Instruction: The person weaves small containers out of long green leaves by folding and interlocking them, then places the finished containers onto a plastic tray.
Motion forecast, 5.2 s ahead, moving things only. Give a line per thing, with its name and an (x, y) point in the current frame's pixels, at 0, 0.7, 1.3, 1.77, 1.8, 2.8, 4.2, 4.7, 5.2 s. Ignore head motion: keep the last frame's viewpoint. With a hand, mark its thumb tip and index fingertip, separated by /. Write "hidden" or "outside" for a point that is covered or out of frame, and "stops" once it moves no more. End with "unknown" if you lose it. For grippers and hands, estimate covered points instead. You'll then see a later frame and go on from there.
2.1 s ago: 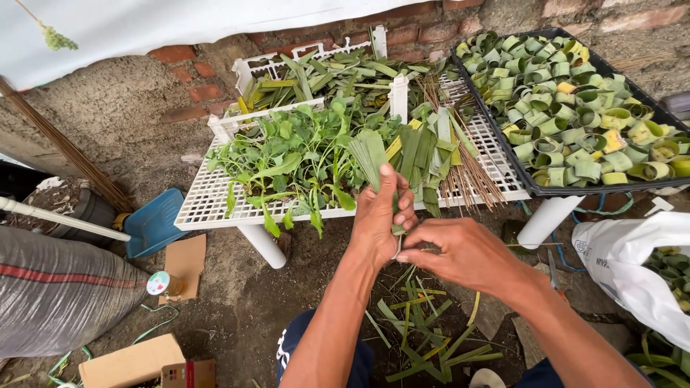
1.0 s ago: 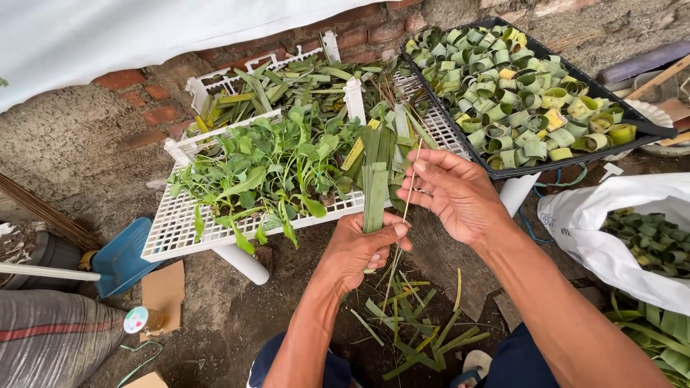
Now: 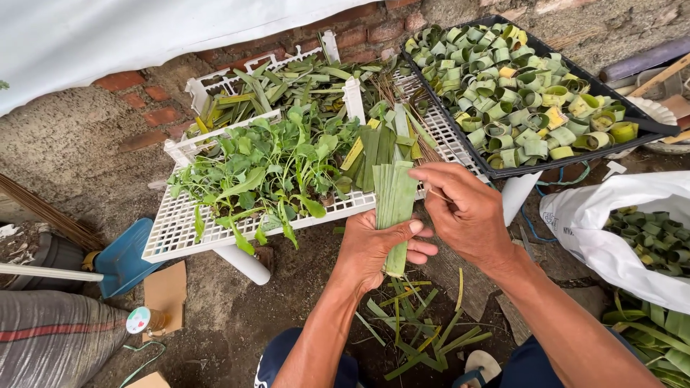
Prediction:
bunch of green leaf strips: (389, 213) (380, 203) (368, 194) (367, 191) (367, 191) (368, 197) (354, 190) (349, 188) (358, 190)
thin wooden stick: (438, 195) (443, 185) hidden hidden hidden hidden hidden (395, 203) (393, 203)
green leaf strip: (402, 210) (413, 219) (403, 205) (404, 208) (404, 208) (403, 219) (389, 201) (377, 188) (380, 188)
left hand: (423, 227)/(422, 222) (410, 225)/(409, 225) (392, 210)/(384, 184) (392, 201)/(396, 198) (395, 203)/(394, 198) (397, 226)/(400, 215) (391, 206)/(390, 197) (377, 197)/(375, 192) (382, 193)/(386, 191)
right hand: (430, 187)/(414, 173) (426, 179)/(420, 167) (405, 207)/(407, 186) (414, 203)/(403, 193) (414, 203)/(404, 193) (413, 208)/(408, 215) (421, 181)/(399, 182) (402, 210)/(391, 191) (403, 208)/(391, 192)

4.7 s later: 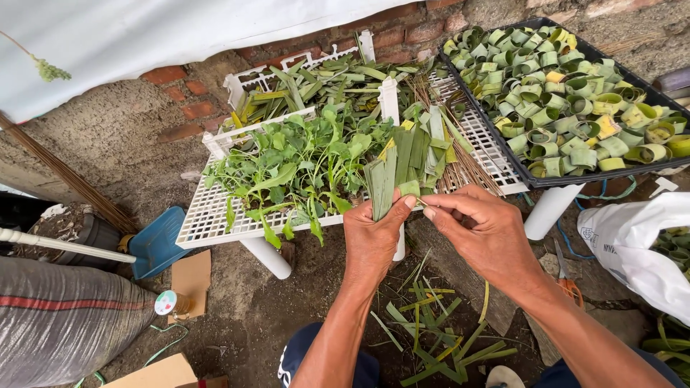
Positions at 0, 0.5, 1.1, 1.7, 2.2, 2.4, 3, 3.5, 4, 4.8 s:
bunch of green leaf strips: (381, 189) (392, 191) (405, 197) (382, 187) (396, 190) (393, 189) (404, 182) (402, 182) (406, 178) (391, 179)
thin wooden stick: (429, 207) (426, 206) (572, 289) (540, 215) (545, 206) (536, 217) hidden hidden (455, 278) (457, 194)
green leaf strip: (410, 191) (414, 191) (417, 201) (420, 205) (428, 211) (424, 208) (426, 195) (435, 199) (432, 187) (417, 184)
left hand: (409, 199)/(407, 194) (416, 196)/(420, 194) (414, 206)/(421, 206) (413, 212)/(416, 214) (421, 219)/(430, 216) (418, 215)/(427, 212) (420, 208)/(424, 198) (432, 206)/(430, 202) (430, 198)/(429, 198) (414, 197)/(415, 196)
right hand: (435, 214)/(425, 195) (437, 212)/(425, 195) (435, 211)/(425, 202) (437, 214)/(429, 206) (445, 223)/(436, 211) (439, 219)/(431, 209) (445, 206)/(435, 201) (449, 209)/(443, 205) (449, 191)/(444, 191) (435, 193)/(431, 188)

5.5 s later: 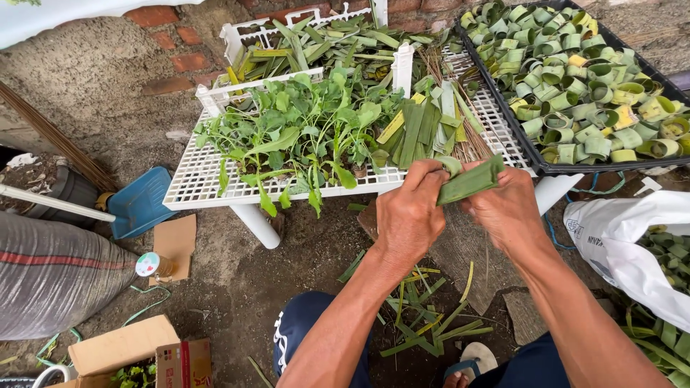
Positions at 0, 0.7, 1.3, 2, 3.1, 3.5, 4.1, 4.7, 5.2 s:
bunch of green leaf strips: (468, 182) (483, 185) (483, 185) (451, 173) (399, 161) (388, 171) (397, 178) (380, 288) (371, 294)
thin wooden stick: (486, 257) (497, 246) (494, 245) (498, 238) (585, 67) (615, 9) (552, 124) (478, 261) hidden
green leaf strip: (450, 166) (459, 169) (462, 169) (446, 164) (472, 160) (596, 7) hidden hidden hidden
left hand: (438, 187)/(447, 183) (435, 188)/(447, 178) (434, 195)/(449, 179) (429, 187)/(441, 171) (432, 175)/(433, 163) (392, 162)/(415, 160) (411, 187)/(418, 172) (412, 296)/(413, 296) (413, 303)/(412, 299)
right hand: (453, 177)/(454, 180) (467, 191)/(462, 186) (468, 187)/(472, 195) (458, 186)/(458, 189) (491, 171)/(482, 166) (612, 22)/(610, 45) (521, 142)/(520, 121) (451, 254)/(455, 229) (443, 280)/(429, 254)

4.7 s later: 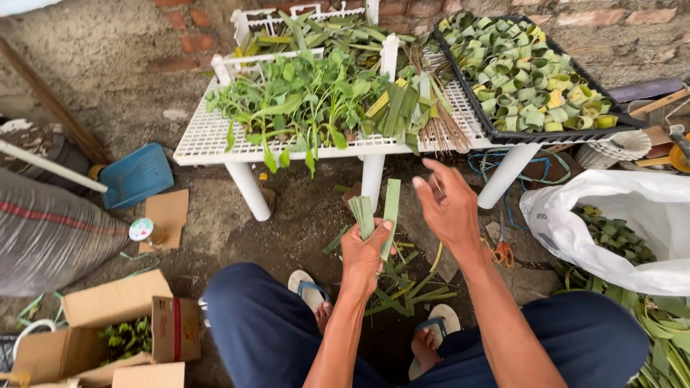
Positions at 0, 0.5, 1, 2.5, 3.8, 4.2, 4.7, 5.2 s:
bunch of green leaf strips: (363, 218) (357, 210) (360, 229) (360, 229) (350, 237) (369, 243) (376, 245) (342, 235)
thin wooden stick: (439, 188) hidden hidden hidden (483, 263) (481, 269) (478, 275) (470, 224)
green leaf strip: (390, 216) (391, 210) (392, 223) (387, 233) (373, 223) (377, 221) (379, 223) (382, 235)
left hand: (389, 222)/(389, 225) (389, 215)/(388, 216) (388, 233)/(389, 234) (387, 236)/(387, 238) (371, 232)/(368, 224) (377, 231)/(378, 238) (372, 237)/(376, 241) (378, 242)/(384, 239)
right hand: (419, 183)/(423, 164) (412, 201)/(402, 178) (402, 199)/(396, 191) (393, 230)/(391, 223) (394, 236)/(382, 226) (394, 240)/(384, 226) (393, 242)/(390, 234) (400, 240)/(389, 237)

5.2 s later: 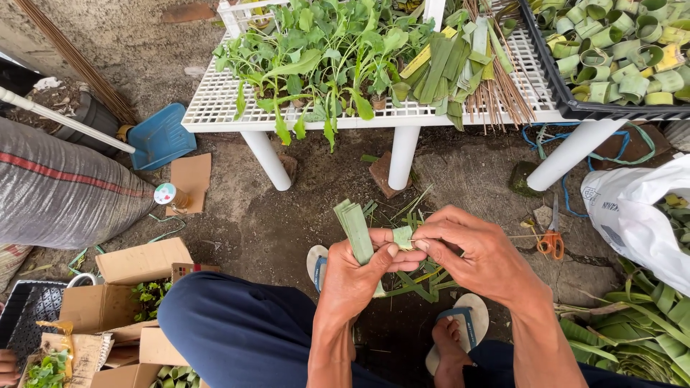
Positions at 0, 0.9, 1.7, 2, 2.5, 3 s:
bunch of green leaf strips: (356, 232) (366, 231) (357, 225) (369, 243) (377, 245) (387, 229)
thin wooden stick: (520, 237) (522, 246) (518, 252) (443, 302) (412, 295) (420, 278)
green leaf strip: (403, 237) (410, 237) (398, 237) (393, 218) (393, 213) (408, 210)
left hand: (398, 245)/(406, 239) (406, 245)/(416, 238) (398, 245)/(398, 237) (393, 228)/(392, 227) (388, 226)/(392, 226) (400, 224)/(405, 222)
right hand: (425, 246)/(412, 240) (424, 244)/(416, 239) (418, 244)/(409, 247) (415, 227)/(403, 236) (406, 226)/(402, 233) (422, 224)/(418, 228)

